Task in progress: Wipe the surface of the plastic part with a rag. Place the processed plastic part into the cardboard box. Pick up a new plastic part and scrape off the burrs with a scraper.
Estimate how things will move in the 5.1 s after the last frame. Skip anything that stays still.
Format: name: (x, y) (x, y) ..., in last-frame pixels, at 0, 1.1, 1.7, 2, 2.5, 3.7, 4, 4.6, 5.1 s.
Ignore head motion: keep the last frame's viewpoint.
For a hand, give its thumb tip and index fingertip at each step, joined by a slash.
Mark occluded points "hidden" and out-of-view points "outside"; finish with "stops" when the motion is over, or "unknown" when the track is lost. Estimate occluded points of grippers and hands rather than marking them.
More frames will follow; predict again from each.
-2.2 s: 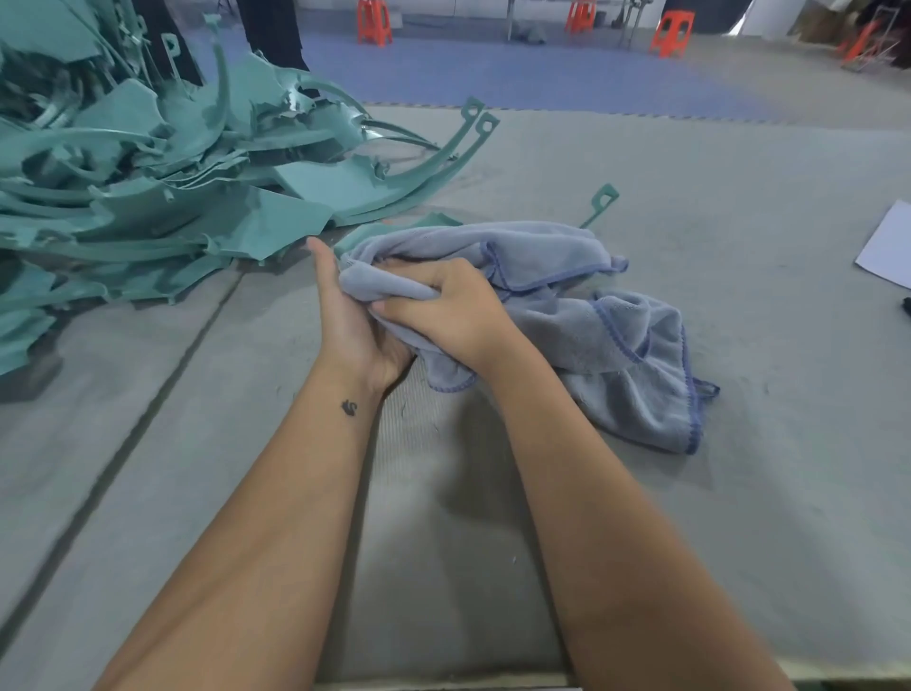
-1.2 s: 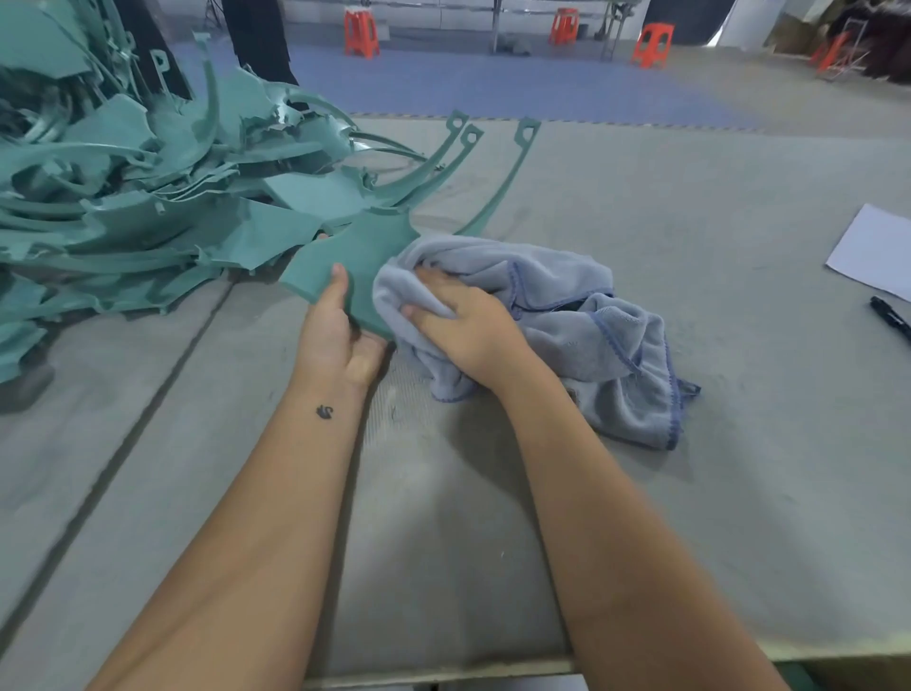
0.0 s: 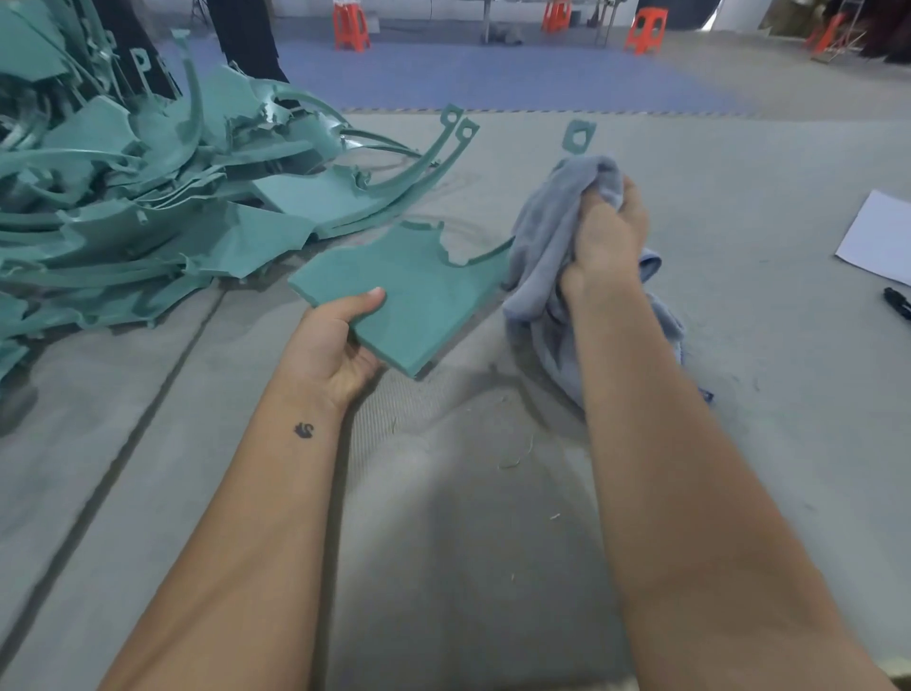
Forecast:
blue-gray rag: (558, 271) (582, 341) (582, 341) (582, 341) hidden (571, 338) (559, 328) (688, 271) (680, 281)
teal plastic part with curved arm: (420, 289) (387, 268) outside outside outside hidden hidden hidden hidden
left hand: (387, 294)/(389, 267) (348, 274)/(344, 258) (891, 359)/(870, 313) outside outside (384, 290)/(397, 309) (429, 290)/(425, 272) (439, 310)/(459, 291) (437, 307)/(460, 294)
right hand: (582, 183)/(572, 181) (473, 217)/(463, 209) outside outside outside (410, 281)/(402, 265) (456, 274)/(458, 248) (580, 250)/(579, 208) (559, 319)/(572, 319)

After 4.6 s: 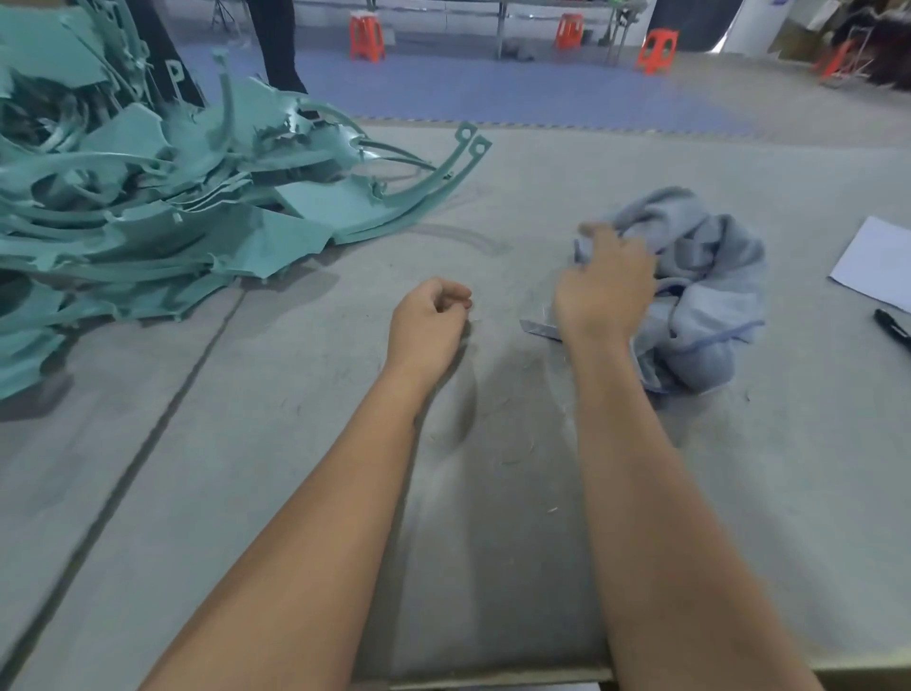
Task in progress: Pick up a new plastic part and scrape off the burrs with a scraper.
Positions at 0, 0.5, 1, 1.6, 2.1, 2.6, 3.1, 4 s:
yellow-handled scraper knife: (548, 332) (551, 340) (430, 286) (436, 271) (521, 242) (546, 257) (524, 267) (483, 273)
teal plastic part with curved arm: (185, 261) (185, 261) (185, 261) (207, 260) (366, 262) (458, 286) (462, 284) (374, 255)
teal plastic part with curved arm: (273, 239) (273, 239) (273, 239) (273, 239) (441, 286) (463, 254) (535, 256) (535, 256)
left hand: (452, 314)/(471, 296) (450, 311)/(472, 300) (297, 272)/(283, 263) (256, 270)/(252, 271) (388, 285)/(380, 288) (390, 267)/(386, 265) (272, 268)/(233, 245) (372, 290)/(364, 269)
right hand: (586, 263)/(586, 223) (565, 327)/(577, 327) (412, 290)/(431, 273) (436, 274)/(419, 276) (508, 250)/(496, 265) (534, 264)/(524, 288) (512, 274)/(518, 310) (475, 281)/(462, 292)

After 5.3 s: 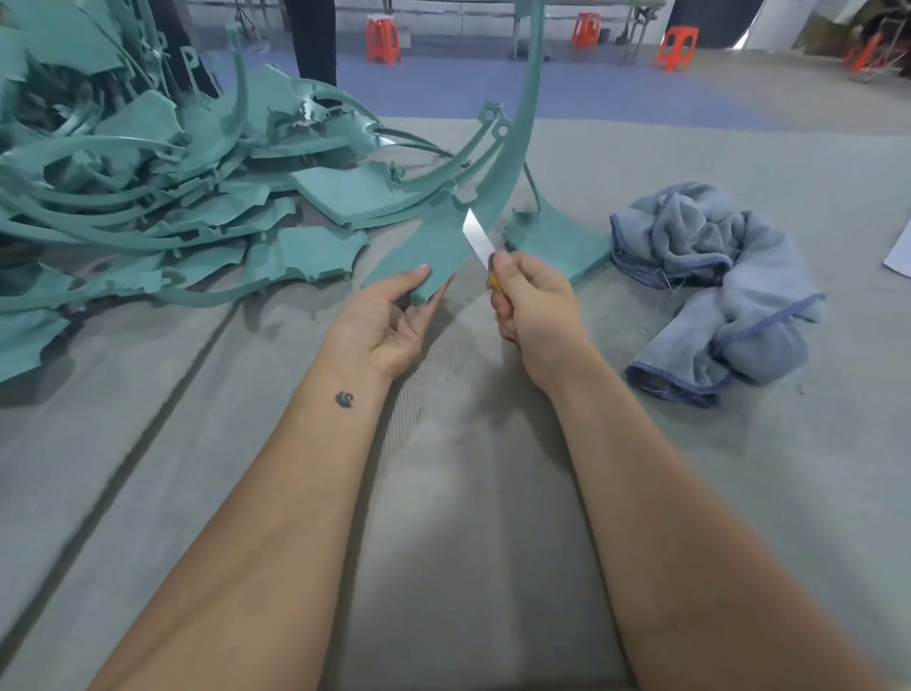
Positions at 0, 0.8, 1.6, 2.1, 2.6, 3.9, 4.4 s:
yellow-handled scraper knife: (491, 265) (483, 263) (512, 252) (497, 266) (522, 250) (514, 254) (496, 265)
teal plastic part with curved arm: (444, 245) (443, 248) (416, 227) (411, 230) (444, 246) (457, 246) (452, 252)
left hand: (432, 272)/(435, 266) (430, 277)/(437, 267) (403, 259)/(399, 244) (405, 259)/(401, 254) (414, 267)/(425, 268) (417, 270)/(430, 273) (409, 267)/(419, 269)
right hand: (493, 257)/(492, 287) (482, 257)/(480, 287) (519, 239)/(495, 260) (495, 272)/(489, 266) (526, 245)/(503, 260) (516, 253)/(500, 273) (496, 263)/(484, 288)

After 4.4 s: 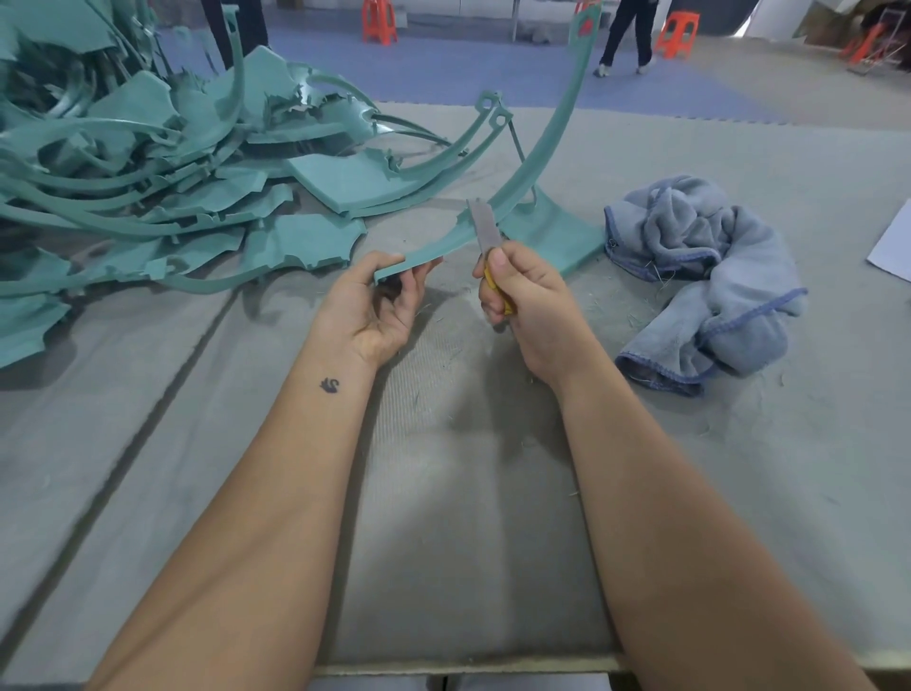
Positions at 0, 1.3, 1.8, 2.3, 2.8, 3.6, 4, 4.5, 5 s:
yellow-handled scraper knife: (491, 256) (555, 237) (529, 239) (517, 242) (518, 245) (452, 257) (460, 251) (463, 253) (526, 232)
teal plastic part with curved arm: (448, 242) (481, 263) (459, 242) (457, 243) (455, 244) (456, 232) (432, 237) (428, 235) (442, 237)
left hand: (407, 256)/(416, 259) (449, 278)/(462, 264) (444, 249)/(447, 251) (445, 249)/(448, 226) (441, 252)/(447, 240) (432, 253)/(454, 261) (432, 246)/(445, 245) (429, 244)/(438, 237) (429, 245)/(432, 233)
right hand: (491, 254)/(479, 279) (561, 232)/(542, 246) (530, 228)/(519, 268) (519, 234)/(510, 273) (517, 239)/(514, 278) (457, 244)/(434, 264) (470, 242)/(458, 266) (470, 243)/(461, 273) (526, 225)/(514, 246)

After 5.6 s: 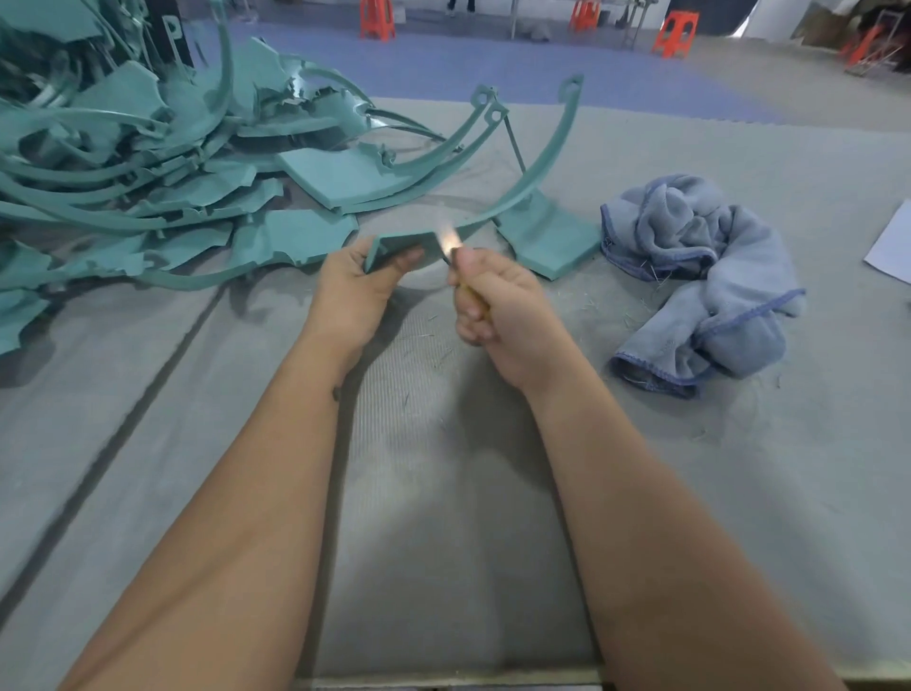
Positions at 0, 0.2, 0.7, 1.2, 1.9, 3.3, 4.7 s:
yellow-handled scraper knife: (454, 259) (449, 261) (481, 248) (571, 236) (598, 244) (550, 244) (501, 241)
teal plastic part with curved arm: (423, 244) (417, 244) (433, 241) (433, 238) (459, 235) (342, 255) (345, 251)
left hand: (418, 249)/(423, 237) (415, 248)/(417, 236) (415, 247)/(419, 234) (406, 259)/(424, 225) (407, 246)/(320, 197) (367, 261)/(382, 244) (387, 268)/(397, 255)
right hand: (461, 255)/(458, 283) (455, 255)/(451, 283) (493, 246)/(488, 260) (541, 225)/(558, 260) (563, 232)/(573, 252) (554, 225)/(525, 245) (503, 240)/(493, 238)

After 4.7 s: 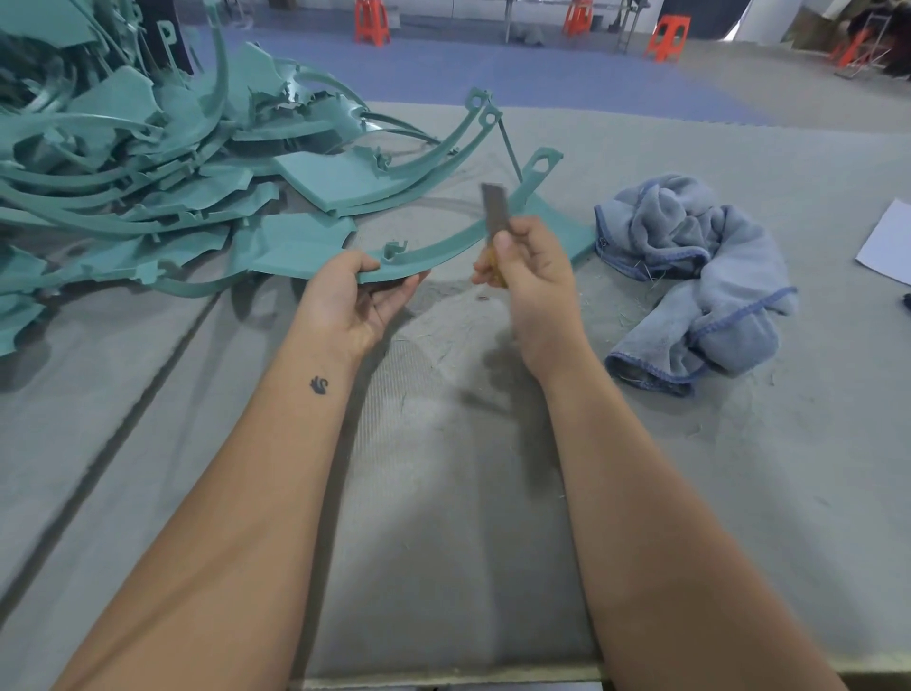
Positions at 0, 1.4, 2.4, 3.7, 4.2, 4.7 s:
yellow-handled scraper knife: (497, 242) (544, 232) (541, 231) (468, 213) (480, 214) (484, 216)
teal plastic part with curved arm: (342, 254) (379, 253) (403, 250) (415, 242) (430, 238) (439, 229)
left hand: (384, 270)/(394, 257) (388, 209)/(403, 241) (361, 209)/(353, 237) (424, 225)/(387, 228) (433, 229)/(386, 233) (445, 231)/(390, 249)
right hand: (498, 241)/(489, 240) (542, 225)/(532, 234) (554, 217)/(511, 247) (477, 219)/(488, 254) (492, 222)/(503, 257) (502, 277)/(496, 252)

